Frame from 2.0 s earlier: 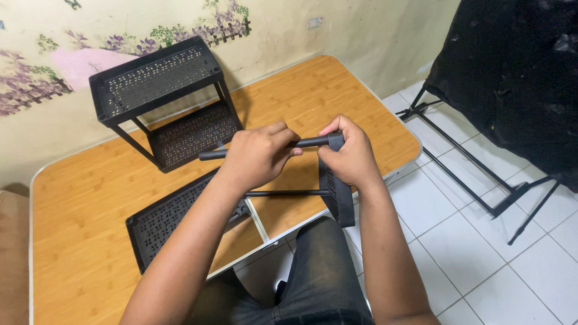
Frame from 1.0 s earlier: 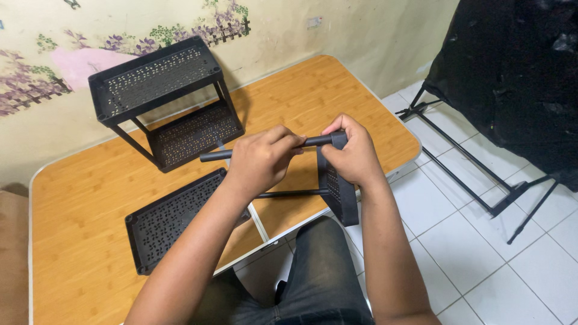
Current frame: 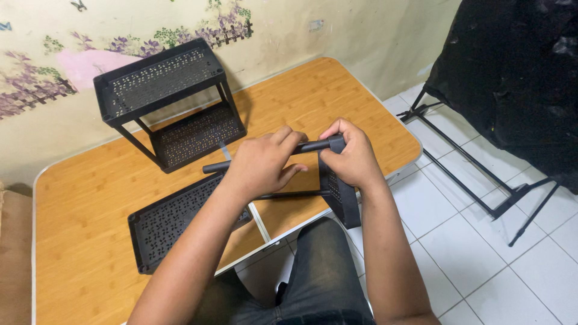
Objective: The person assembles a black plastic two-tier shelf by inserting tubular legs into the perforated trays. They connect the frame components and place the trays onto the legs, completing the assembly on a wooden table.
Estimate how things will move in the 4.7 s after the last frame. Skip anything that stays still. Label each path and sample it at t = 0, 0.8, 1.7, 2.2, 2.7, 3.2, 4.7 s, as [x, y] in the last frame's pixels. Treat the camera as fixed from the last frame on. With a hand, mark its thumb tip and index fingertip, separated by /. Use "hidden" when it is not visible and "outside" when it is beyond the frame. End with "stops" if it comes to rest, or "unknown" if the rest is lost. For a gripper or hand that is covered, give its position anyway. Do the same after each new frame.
left hand: [303, 167]/[298, 144] [300, 156]/[296, 147] [297, 160]/[290, 152] [296, 162]/[288, 155] [283, 161]/[276, 158] stops

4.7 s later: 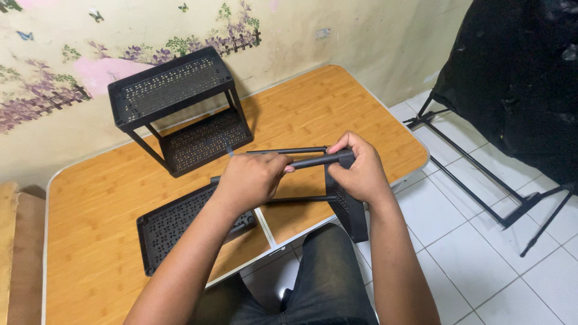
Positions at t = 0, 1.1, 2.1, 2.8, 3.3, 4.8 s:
black plastic tube leg: [275, 169] [277, 169] [275, 166] [275, 164] [278, 169] [281, 197]
black perforated tray with two legs attached: [348, 200] [349, 199] [347, 197] [347, 197] [347, 197] [327, 161]
left hand: [294, 169]/[286, 165] [293, 169]/[285, 163] [290, 170]/[280, 163] [287, 168]/[281, 162] [286, 178]/[279, 164] [278, 205]/[277, 194]
right hand: [332, 164]/[334, 153] [334, 164]/[336, 152] [333, 162]/[334, 151] [333, 162]/[336, 151] [333, 163]/[337, 150] [303, 201]/[313, 186]

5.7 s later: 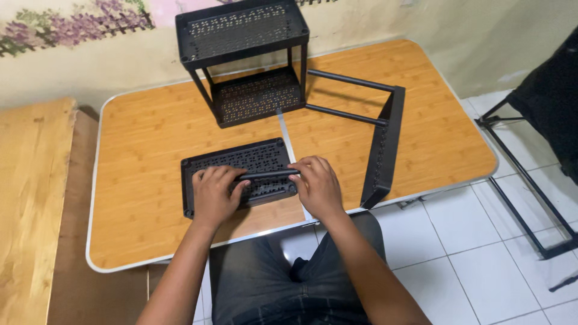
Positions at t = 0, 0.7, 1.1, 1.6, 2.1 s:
black plastic tube leg: [256, 176] [241, 196] [242, 193] stops
left hand: [248, 182]/[243, 172] [224, 197]/[226, 193] [227, 194]/[223, 188] [241, 194]/[222, 186] [244, 198]/[227, 186]
right hand: [292, 176]/[292, 168] [271, 190]/[268, 184] [271, 186]/[273, 182] [265, 189]/[277, 169] [263, 194]/[275, 179]

